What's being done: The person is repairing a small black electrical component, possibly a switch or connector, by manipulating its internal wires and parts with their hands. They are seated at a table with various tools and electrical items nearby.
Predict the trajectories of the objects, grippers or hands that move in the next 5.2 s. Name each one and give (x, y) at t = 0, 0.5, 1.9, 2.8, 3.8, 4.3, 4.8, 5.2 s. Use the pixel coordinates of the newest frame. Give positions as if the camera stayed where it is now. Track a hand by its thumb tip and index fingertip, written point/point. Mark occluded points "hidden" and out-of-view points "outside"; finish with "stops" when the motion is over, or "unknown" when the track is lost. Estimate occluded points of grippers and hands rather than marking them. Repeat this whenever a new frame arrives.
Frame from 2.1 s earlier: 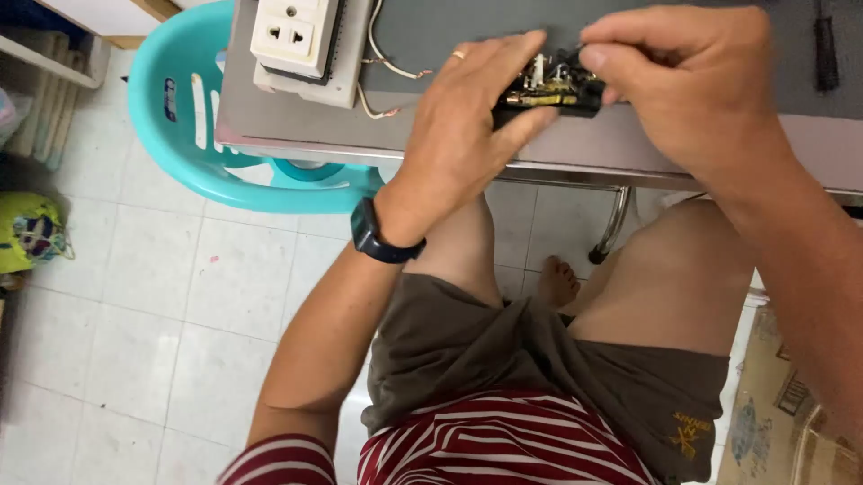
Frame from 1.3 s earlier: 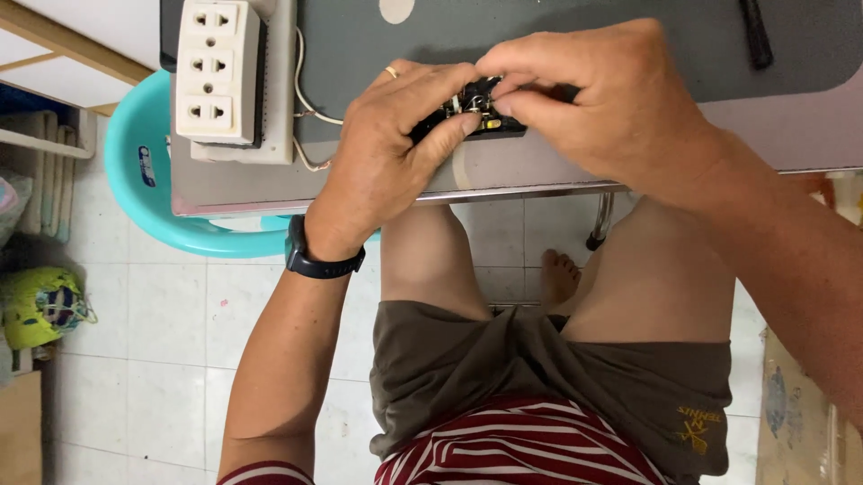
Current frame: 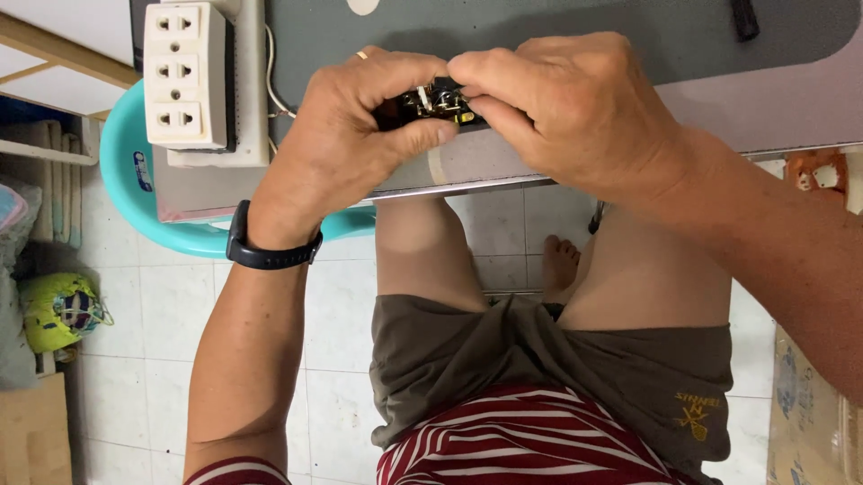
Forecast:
small black electrical switch: (434, 105) (442, 108) (433, 113) (430, 108) (436, 110) (439, 132) (455, 120) (460, 105)
left hand: (461, 122)/(463, 108) (466, 109)/(453, 113) (453, 138)/(452, 88) (446, 110)/(449, 108) (454, 115)/(431, 91) (468, 169)/(429, 95) (466, 141)/(460, 88) (466, 130)/(469, 99)
right hand: (473, 78)/(465, 74) (470, 78)/(473, 76) (470, 73)/(476, 92) (468, 67)/(461, 88) (469, 81)/(464, 85) (461, 89)/(453, 96) (502, 91)/(493, 97) (507, 88)/(506, 96)

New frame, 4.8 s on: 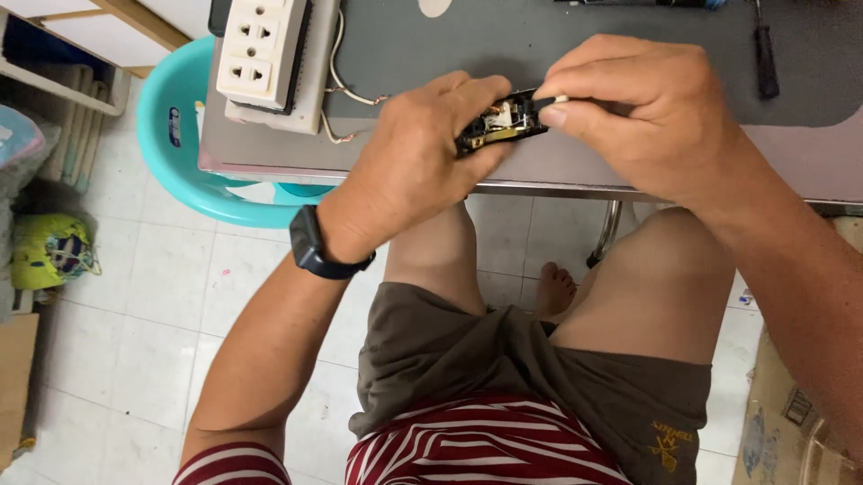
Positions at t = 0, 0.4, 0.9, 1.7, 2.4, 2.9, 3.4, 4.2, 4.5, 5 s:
small black electrical switch: (502, 121) (510, 108) (510, 103) (494, 111) (501, 109) (504, 109) (506, 111) (505, 108) (507, 108) (498, 107)
left hand: (507, 142)/(513, 93) (510, 131)/(519, 104) (535, 130)/(521, 116) (504, 114)/(512, 91) (503, 103)/(502, 79) (507, 104)/(504, 79) (507, 103)/(504, 80) (508, 97)/(501, 93) (505, 96)/(514, 76) (509, 101)/(522, 83)
right hand: (548, 103)/(540, 106) (554, 101)/(551, 107) (545, 77)/(537, 98) (512, 77)/(509, 101) (517, 71)/(543, 117) (524, 75)/(524, 94) (543, 86)/(534, 107) (530, 87)/(520, 89) (510, 70)/(508, 75) (502, 77)/(506, 92)

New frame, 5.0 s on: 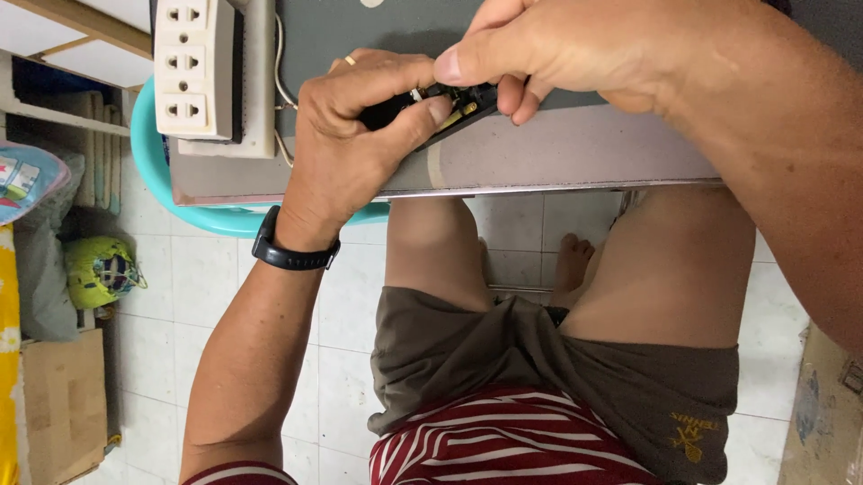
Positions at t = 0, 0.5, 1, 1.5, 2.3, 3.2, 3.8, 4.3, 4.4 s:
left hand: (449, 100)/(458, 79) (448, 97)/(460, 82) (451, 99)/(459, 80) (444, 105)/(451, 66) (452, 138)/(436, 56) (451, 123)/(443, 72) (450, 137)/(431, 55) (447, 139)/(421, 54) (446, 140)/(423, 56)
right hand: (439, 73)/(452, 85) (417, 69)/(462, 98) (452, 78)/(467, 99) (467, 75)/(487, 106) (449, 63)/(481, 98) (459, 80)/(479, 96) (466, 80)/(467, 86) (472, 73)/(459, 77) (468, 69)/(468, 79)

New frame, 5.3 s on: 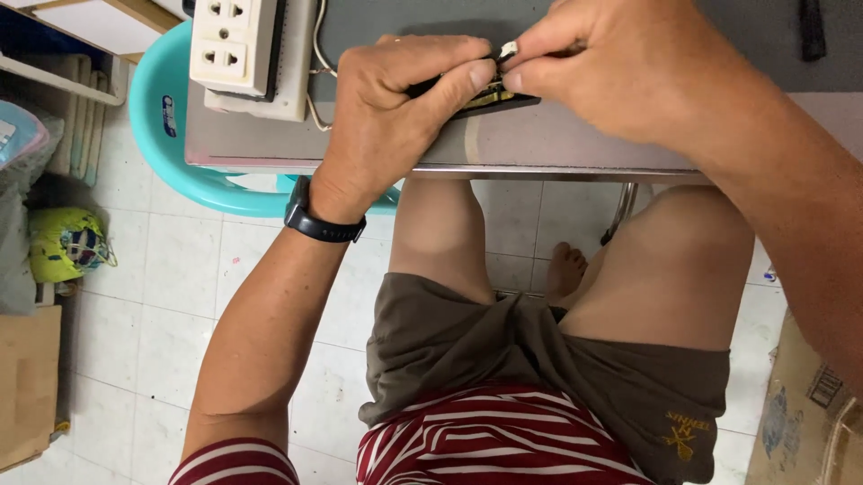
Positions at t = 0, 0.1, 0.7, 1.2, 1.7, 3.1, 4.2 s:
left hand: (491, 63)/(494, 77) (491, 63)/(496, 71) (484, 63)/(494, 56) (482, 65)/(493, 60) (479, 69)/(493, 59) (438, 93)/(477, 40) (494, 101)/(495, 56)
right hand: (515, 73)/(512, 81) (517, 65)/(528, 84) (529, 58)/(513, 57) (523, 53)/(536, 81) (517, 46)/(528, 77) (483, 43)/(468, 61) (528, 39)/(491, 48)

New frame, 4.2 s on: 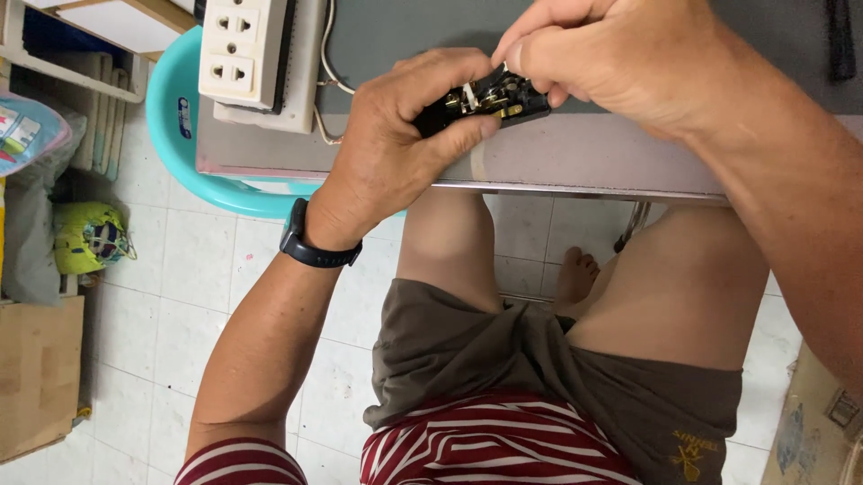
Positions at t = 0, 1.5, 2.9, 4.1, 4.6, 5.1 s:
small black electrical switch: (485, 102) (473, 115) (458, 113) (482, 96) (490, 88) (481, 98)
left hand: (497, 121)/(499, 76) (477, 140)/(464, 50) (475, 128)/(465, 88) (500, 127)/(450, 20) (500, 118)/(463, 30) (489, 120)/(480, 51)
right hand: (534, 58)/(496, 65) (522, 79)/(513, 107) (504, 71)/(554, 131) (540, 40)/(527, 81) (554, 44)/(560, 122) (519, 84)/(510, 91)

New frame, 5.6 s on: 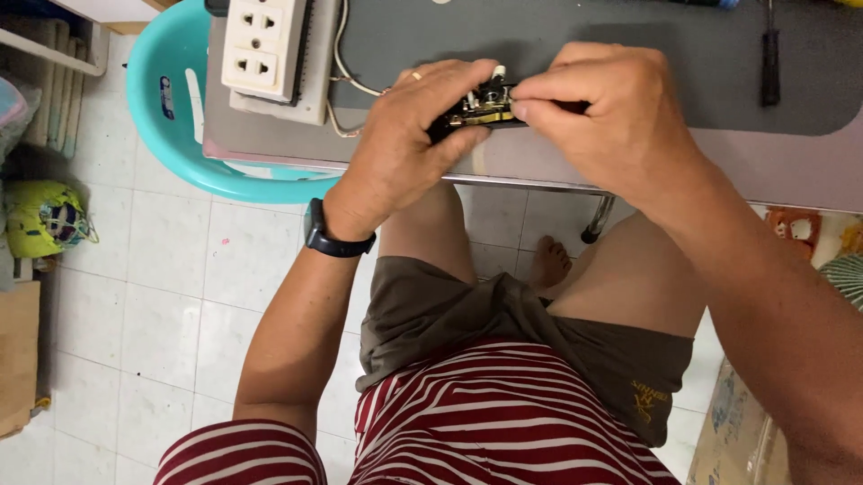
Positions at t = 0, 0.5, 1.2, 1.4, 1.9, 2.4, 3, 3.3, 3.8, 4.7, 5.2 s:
left hand: (483, 134)/(492, 66) (487, 129)/(495, 71) (494, 127)/(494, 61) (492, 125)/(495, 68) (516, 118)/(516, 89) (513, 119)/(510, 93) (510, 119)/(504, 88) (512, 120)/(507, 91) (506, 119)/(508, 82) (504, 123)/(506, 85) (507, 122)/(501, 93)
right hand: (524, 94)/(513, 95) (531, 91)/(521, 100) (526, 91)/(519, 101) (525, 87)/(517, 99) (524, 83)/(512, 91) (516, 87)/(511, 90) (516, 81)/(515, 90) (527, 85)/(514, 89) (499, 78)/(499, 43) (509, 63)/(502, 73) (506, 67)/(482, 58)

